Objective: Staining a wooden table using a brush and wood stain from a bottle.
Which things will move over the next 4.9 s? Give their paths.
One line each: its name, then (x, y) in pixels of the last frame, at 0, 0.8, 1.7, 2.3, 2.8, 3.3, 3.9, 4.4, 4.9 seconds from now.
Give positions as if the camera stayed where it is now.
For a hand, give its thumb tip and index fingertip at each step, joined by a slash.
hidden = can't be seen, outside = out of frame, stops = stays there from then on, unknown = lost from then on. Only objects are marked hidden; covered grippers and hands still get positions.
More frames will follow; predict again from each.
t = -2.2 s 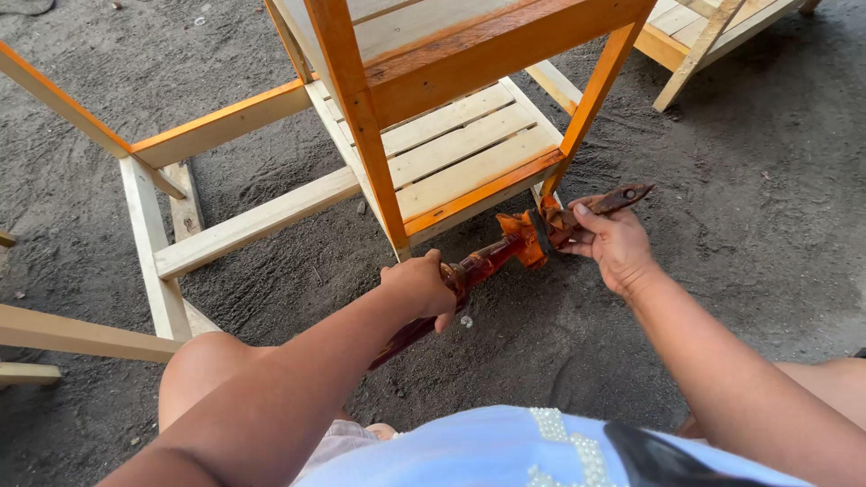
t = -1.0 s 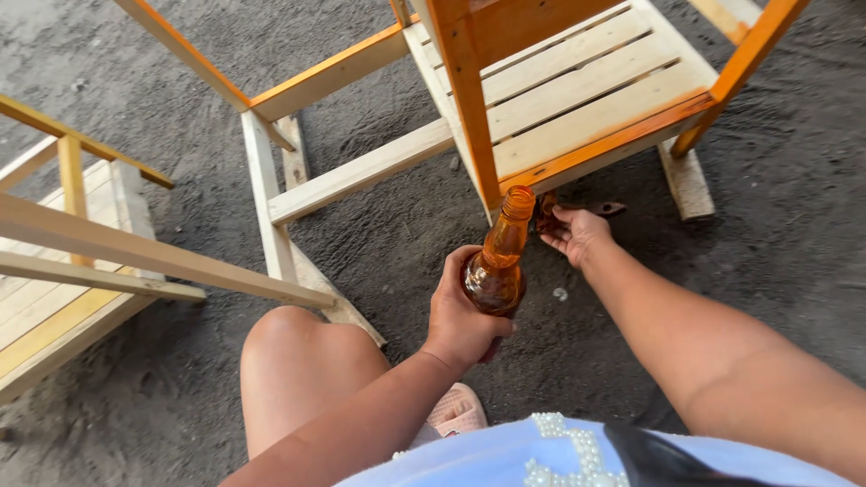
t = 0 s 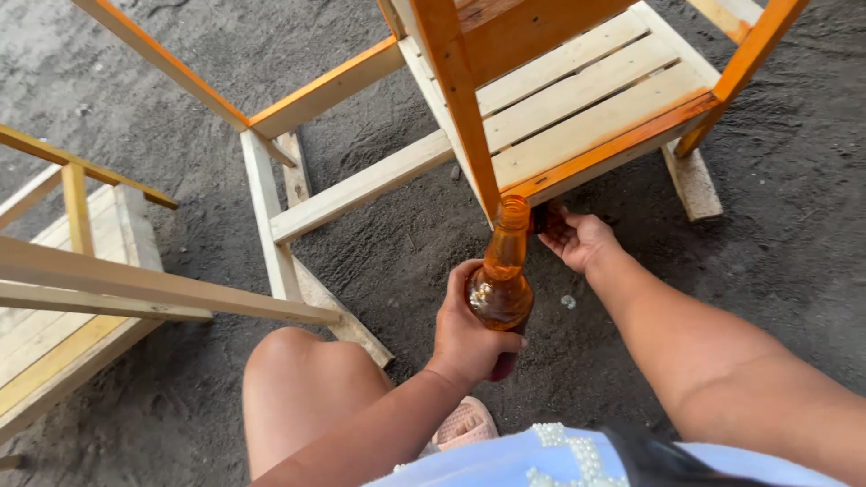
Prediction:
amber glass bottle of wood stain: (501, 291) (491, 286) (492, 284) (496, 283) (500, 278) (528, 281) (521, 282) (511, 273) (506, 271)
brush wrapped with stained cloth: (544, 219) (549, 240) (544, 255) (539, 242) (578, 241) (698, 147) (711, 133) (572, 203) (569, 220)
left hand: (526, 343)/(487, 265) (524, 337)/(475, 258) (527, 335)/(476, 256) (531, 333)/(479, 255) (534, 330)/(484, 250) (558, 337)/(516, 254) (552, 338)/(508, 254) (546, 329)/(499, 245) (538, 323)/(491, 242)
right hand: (567, 210)/(556, 208) (559, 236)/(556, 238) (559, 248)/(550, 249) (550, 233)/(544, 234) (592, 237)/(577, 225) (695, 163)/(700, 153) (728, 135)/(725, 129) (562, 218)/(561, 210) (582, 210)/(570, 212)

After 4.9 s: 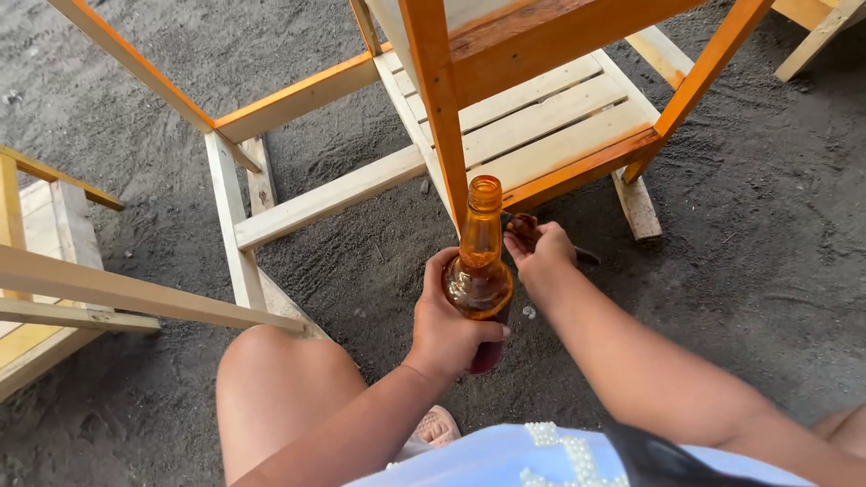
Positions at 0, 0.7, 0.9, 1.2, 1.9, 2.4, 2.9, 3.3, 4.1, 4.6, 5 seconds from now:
amber glass bottle of wood stain: (479, 281) (480, 281) (484, 284) (484, 283) (488, 276) (489, 265) (499, 272) (528, 264) (545, 240) (550, 227) (546, 212)
brush wrapped with stained cloth: (533, 235) (567, 210) (700, 158) (620, 214) (623, 183) (578, 196) (578, 173) (696, 143) (770, 148) (727, 177) (786, 77)
left hand: (510, 333)/(464, 253) (511, 335)/(466, 254) (513, 337)/(470, 256) (512, 335)/(471, 255) (518, 326)/(476, 247) (519, 317)/(476, 239) (529, 322)/(485, 245) (543, 318)/(513, 234) (533, 297)/(533, 206) (520, 278)/(530, 203) (555, 264)/(536, 170)
right hand: (545, 227)/(533, 228) (579, 205)/(568, 198) (717, 158)/(715, 150) (626, 204)/(618, 192) (640, 178)/(627, 175) (586, 196)/(583, 193) (565, 167)/(568, 161) (715, 128)/(701, 125) (764, 141)/(768, 128) (721, 168)/(722, 162) (783, 66)/(786, 53)

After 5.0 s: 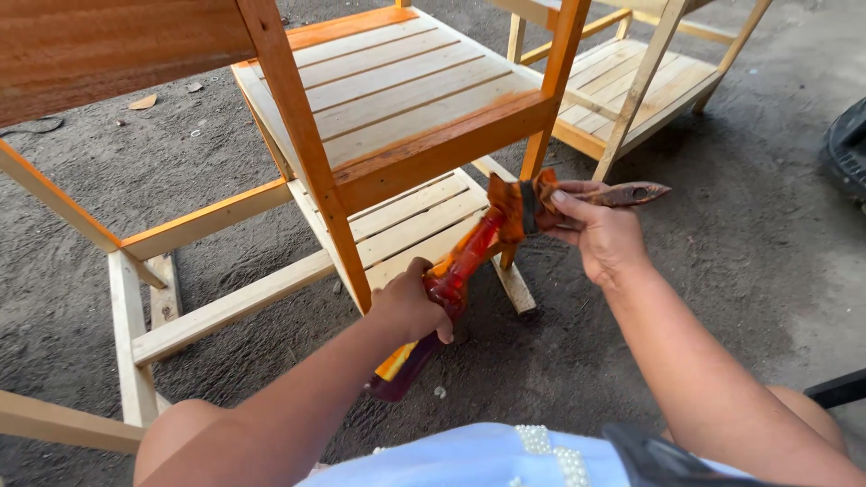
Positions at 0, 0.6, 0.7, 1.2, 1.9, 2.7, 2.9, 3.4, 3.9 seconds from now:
amber glass bottle of wood stain: (436, 300) (431, 278) (429, 281) (420, 280) (431, 281) (431, 284) stops
brush wrapped with stained cloth: (563, 203) (526, 77) (454, 85) (523, 81) (483, 99) (470, 66) (472, 34) (507, 40) (383, 62)
left hand: (446, 341)/(426, 269) (456, 321)/(415, 256) (456, 321)/(411, 259) (449, 320)/(406, 258) (456, 325)/(416, 258) (455, 330)/(419, 263) (457, 333)/(418, 262) stops
right hand: (558, 197)/(560, 190) (508, 79)/(515, 59) (433, 102)/(423, 84) (516, 98)/(510, 88) (477, 102)/(480, 102) (477, 74)/(475, 69) (485, 55)/(488, 43) (496, 46)/(508, 46) (367, 73)/(371, 69)

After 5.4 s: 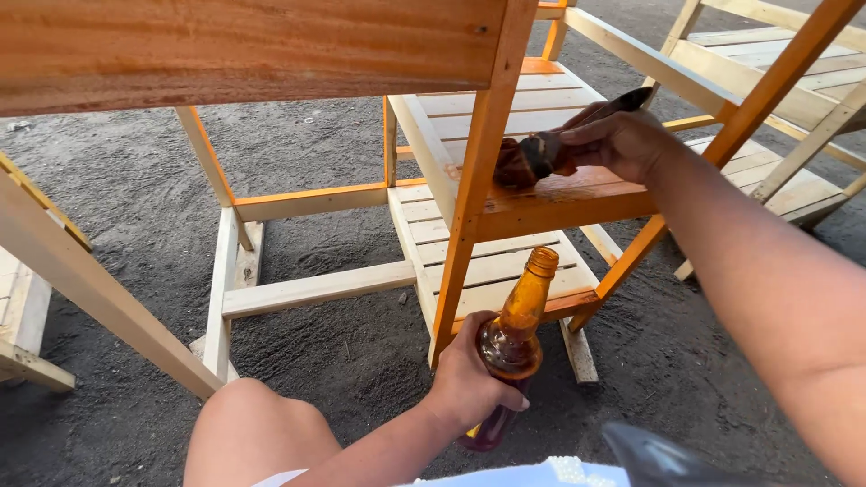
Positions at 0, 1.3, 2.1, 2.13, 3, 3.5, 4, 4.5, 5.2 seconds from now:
amber glass bottle of wood stain: (510, 349) (493, 344) (463, 342) (464, 340) (454, 333) (458, 316) (455, 309) (468, 316) (480, 325)
brush wrapped with stained cloth: (562, 142) (515, 134) (477, 113) (478, 107) (479, 131) (493, 145) (496, 152) (461, 92) (650, 127)
left hand: (531, 410)/(498, 319) (516, 399)/(479, 315) (488, 392)/(447, 315) (489, 392)/(448, 315) (486, 379)/(434, 308) (489, 364)/(437, 292) (485, 352)/(429, 285) (496, 364)/(442, 294) (506, 371)/(460, 297)
right hand: (567, 132)/(561, 131) (518, 130)/(503, 123) (495, 68)/(497, 76) (491, 71)/(492, 75) (492, 116)/(480, 114) (504, 128)/(496, 132) (505, 149)/(497, 150) (444, 97)/(454, 92) (638, 120)/(656, 124)

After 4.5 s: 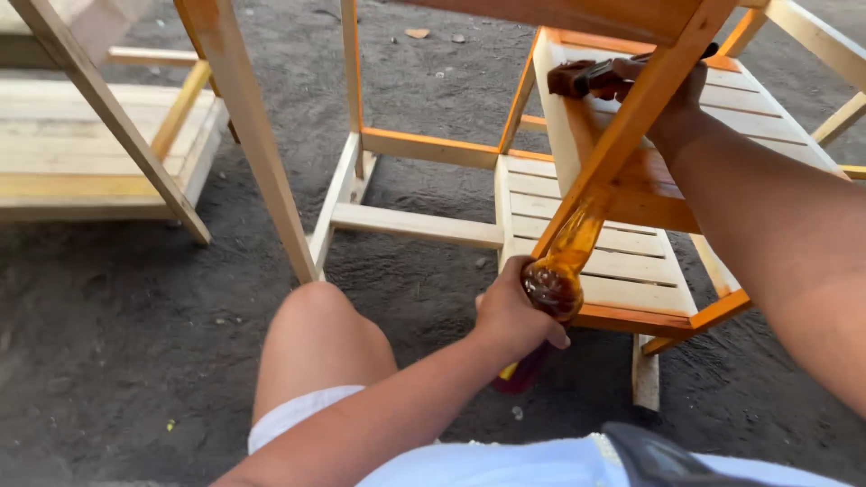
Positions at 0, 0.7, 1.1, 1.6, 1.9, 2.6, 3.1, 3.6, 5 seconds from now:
amber glass bottle of wood stain: (551, 291) (567, 302) (578, 303) (581, 304) (586, 307) (588, 309) (591, 313) (586, 311) (704, 233)
brush wrapped with stained cloth: (620, 72) (841, 160) (681, 131) (781, 159) (826, 153) (670, 135) (704, 139) (708, 141) (807, 195)
left hand: (564, 344)/(532, 263) (573, 353)/(548, 271) (584, 358)/(558, 271) (588, 362)/(560, 272) (594, 369)/(568, 278) (593, 369)/(575, 284) (595, 371)/(572, 281) (594, 368)/(567, 280) (698, 299)/(677, 211)
right hand: (599, 73)/(612, 70) (823, 149)/(846, 159) (663, 127)/(683, 137) (771, 153)/(803, 169) (808, 143)/(823, 163) (658, 139)/(673, 148) (692, 136)/(710, 151) (688, 149)/(700, 153) (790, 191)/(801, 194)

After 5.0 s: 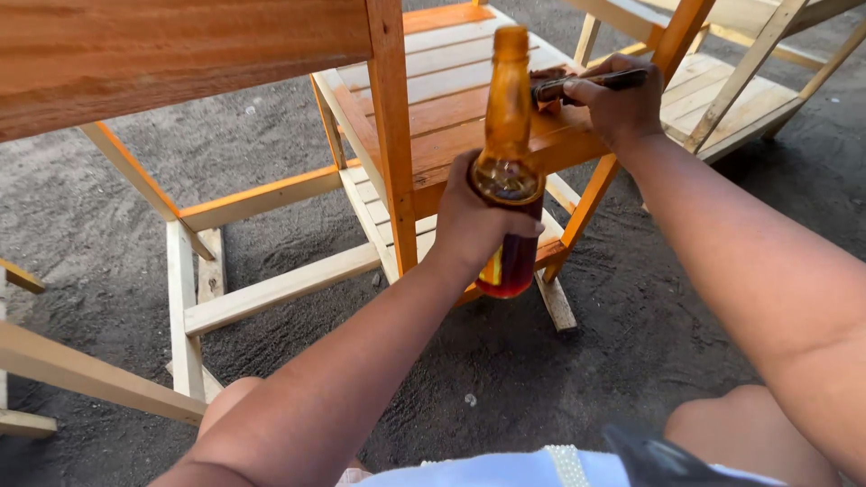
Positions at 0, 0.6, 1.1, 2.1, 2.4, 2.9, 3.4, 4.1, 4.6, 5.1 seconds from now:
amber glass bottle of wood stain: (507, 176) outside hidden hidden hidden hidden hidden hidden hidden hidden
brush wrapped with stained cloth: (579, 87) (542, 32) (802, 23) hidden hidden hidden hidden hidden hidden hidden
left hand: (539, 229)/(488, 154) (616, 105)/(542, 29) unknown
right hand: (570, 85)/(579, 84) (554, 91)/(564, 83) (745, 115)/(739, 119) outside outside outside outside unknown

